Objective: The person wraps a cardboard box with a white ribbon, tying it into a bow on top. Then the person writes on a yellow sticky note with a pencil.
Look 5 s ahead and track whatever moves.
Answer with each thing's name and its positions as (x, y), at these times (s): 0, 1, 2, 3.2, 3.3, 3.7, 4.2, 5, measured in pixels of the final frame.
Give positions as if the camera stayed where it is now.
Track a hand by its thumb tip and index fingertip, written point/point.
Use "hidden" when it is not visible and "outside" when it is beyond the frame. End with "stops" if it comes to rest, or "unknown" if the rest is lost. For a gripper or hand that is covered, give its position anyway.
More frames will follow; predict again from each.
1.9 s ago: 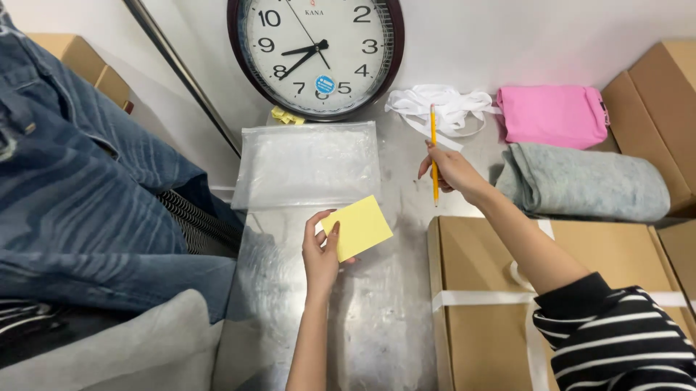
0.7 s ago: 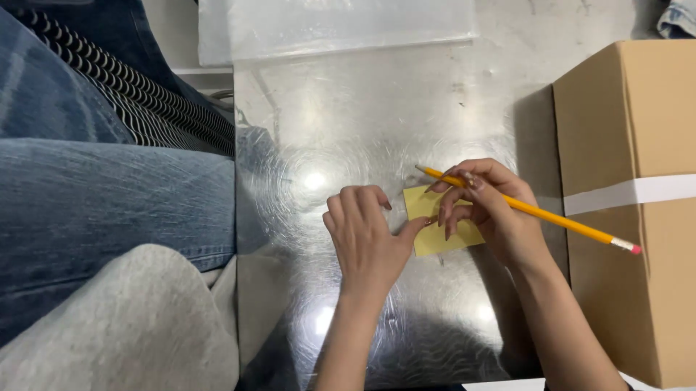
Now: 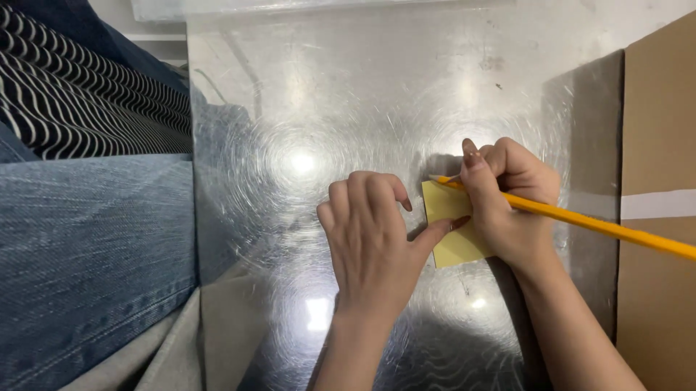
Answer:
right hand: (469, 152)/(493, 195) (472, 160)/(493, 204) (477, 164)/(501, 207) (491, 159)/(518, 203) (491, 162)/(519, 204) (489, 147)/(504, 195) (466, 154)/(482, 182) (473, 165)/(492, 208)

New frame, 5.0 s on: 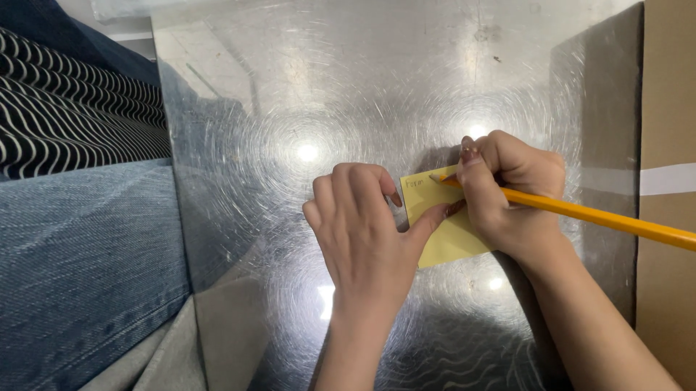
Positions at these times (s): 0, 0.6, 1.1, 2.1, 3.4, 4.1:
yellow pencil with pink eraser: (568, 210) (568, 204) (570, 203) (577, 204) (585, 200) (588, 195)
right hand: (470, 148)/(493, 195) (475, 149)/(501, 194) (482, 148)/(503, 194) (491, 145)/(520, 194) (504, 147)/(531, 195) (519, 145)/(546, 190)

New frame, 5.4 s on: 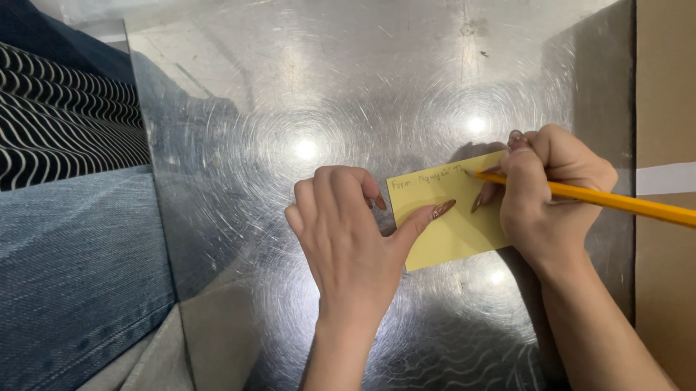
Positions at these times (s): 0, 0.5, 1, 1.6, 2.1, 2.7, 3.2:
yellow pencil with pink eraser: (584, 195) (593, 197) (596, 199) (603, 195) (604, 192) (607, 192) (611, 192)
right hand: (521, 150)/(537, 195) (533, 144)/(556, 192) (527, 138)/(553, 191) (535, 147)/(546, 196) (542, 144)/(552, 194) (549, 146)/(554, 192) (558, 148)/(557, 194)

